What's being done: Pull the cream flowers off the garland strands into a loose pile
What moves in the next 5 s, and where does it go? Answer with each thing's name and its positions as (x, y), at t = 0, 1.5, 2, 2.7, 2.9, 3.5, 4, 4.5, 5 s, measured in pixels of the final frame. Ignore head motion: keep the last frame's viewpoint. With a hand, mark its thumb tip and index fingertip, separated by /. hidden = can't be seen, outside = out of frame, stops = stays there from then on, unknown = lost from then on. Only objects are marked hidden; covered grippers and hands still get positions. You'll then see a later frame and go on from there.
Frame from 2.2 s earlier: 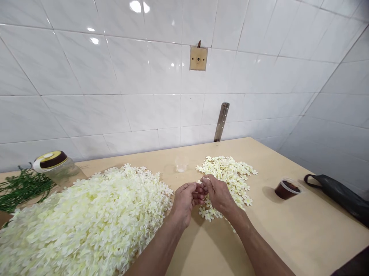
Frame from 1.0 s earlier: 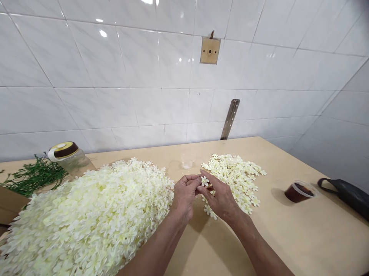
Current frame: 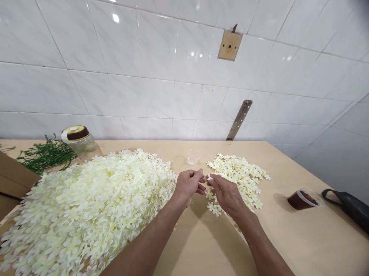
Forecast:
small cream flower: (209, 178) (212, 180) (212, 177) (223, 179) (221, 179) (222, 178) (216, 177) stops
left hand: (206, 168)/(205, 179) (210, 174)/(213, 184) (214, 176)/(212, 183) (211, 183)/(213, 183) (210, 181)/(212, 180) (208, 175)/(208, 174) (216, 176)/(214, 184) (218, 176)/(215, 181) (215, 179)/(216, 186)
right hand: (212, 180)/(208, 182) (216, 178)/(213, 185) (216, 180)/(209, 174) (228, 172)/(223, 179) (226, 172)/(221, 180) (227, 174)/(224, 185) (216, 181)/(212, 172) (221, 178)/(214, 170) (217, 180)/(211, 174)

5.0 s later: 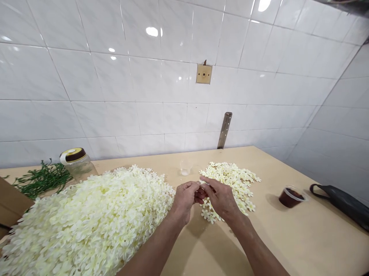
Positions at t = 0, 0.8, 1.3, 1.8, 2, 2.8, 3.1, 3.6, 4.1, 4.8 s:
small cream flower: (202, 182) (202, 183) (206, 185) (206, 182) (209, 183) (216, 178) (210, 182) (204, 187) (200, 188) (201, 189)
left hand: (202, 184)/(204, 191) (202, 182)/(200, 190) (202, 189)/(205, 190) (196, 183)/(198, 184) (194, 183)/(197, 182) (177, 221)/(176, 206) (166, 212)/(169, 206) (181, 207)/(178, 195) (190, 200)/(193, 198) (195, 205)/(198, 210)
right hand: (205, 185)/(200, 180) (204, 186)/(198, 178) (212, 179)/(208, 184) (209, 180)/(207, 181) (212, 177)/(212, 187) (219, 173)/(217, 182) (213, 177)/(209, 176) (204, 185)/(204, 184) (200, 190)/(200, 186) (202, 184)/(202, 191)

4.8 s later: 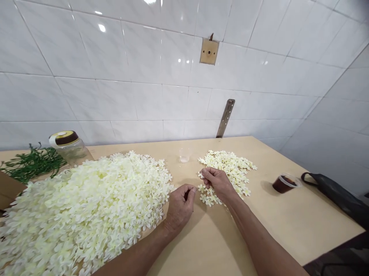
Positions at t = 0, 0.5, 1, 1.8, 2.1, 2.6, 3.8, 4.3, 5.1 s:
small cream flower: (201, 175) (205, 172) (195, 178) (198, 175) (193, 179) (192, 180) (190, 179) (181, 176) (185, 178)
left hand: (195, 190)/(198, 194) (195, 190)/(197, 196) (195, 189)/(197, 196) (192, 183)/(192, 183) (189, 180)/(192, 185) (190, 180)/(190, 185) (188, 180)/(190, 185) (186, 179)/(187, 186) (185, 179)/(187, 182)
right hand: (203, 170)/(202, 177) (209, 168)/(208, 171) (198, 175)/(194, 174) (200, 172)/(196, 174) (197, 174)/(194, 178) (195, 176)/(194, 175) (196, 174)/(196, 183) (177, 164)/(174, 163) (188, 179)/(187, 179)

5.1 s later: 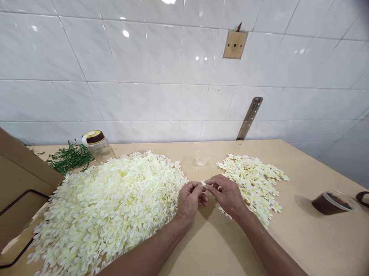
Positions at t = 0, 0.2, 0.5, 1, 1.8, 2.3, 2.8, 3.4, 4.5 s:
small cream flower: (204, 184) (204, 184) (204, 184) (204, 184) (206, 185) (203, 183) (217, 180) (219, 175) (223, 175)
right hand: (207, 186)/(205, 185) (207, 186)/(205, 186) (208, 184)/(207, 189) (206, 185)/(205, 184) (209, 185)/(204, 184) (205, 187)/(201, 181) (219, 175)/(216, 180) (221, 177)/(217, 173) (225, 173)/(220, 171)

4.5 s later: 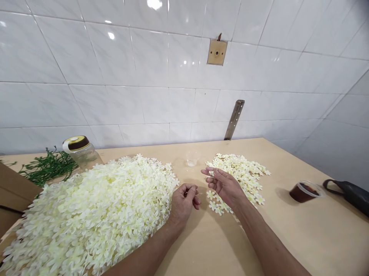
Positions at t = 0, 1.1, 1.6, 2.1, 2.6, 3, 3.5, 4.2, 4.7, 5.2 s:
small cream flower: (211, 173) (207, 176) (208, 179) (211, 174) (211, 175) (208, 179) (202, 192) (198, 185) (198, 188) (193, 186)
right hand: (213, 171)/(209, 170) (209, 180)/(205, 173) (210, 178)/(207, 174) (214, 171)/(210, 169) (213, 173)/(209, 169) (210, 177)/(206, 175) (199, 187)/(201, 191) (201, 185)/(201, 192) (199, 184)/(202, 193) (195, 187)/(193, 184)

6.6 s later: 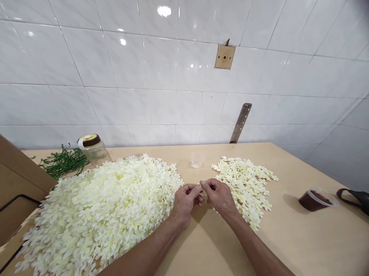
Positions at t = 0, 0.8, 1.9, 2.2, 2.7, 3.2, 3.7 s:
small cream flower: (201, 187) (199, 187) (209, 180) (208, 182) (203, 190) (202, 192) (215, 183)
small cream flower: hidden hidden (203, 191) (197, 197) hidden hidden hidden
right hand: (202, 181)/(204, 190) (202, 184)/(202, 188) (213, 177)/(212, 182) (210, 183)/(210, 179) (206, 188)/(204, 183) (205, 190)/(209, 197) (216, 175)/(219, 189)

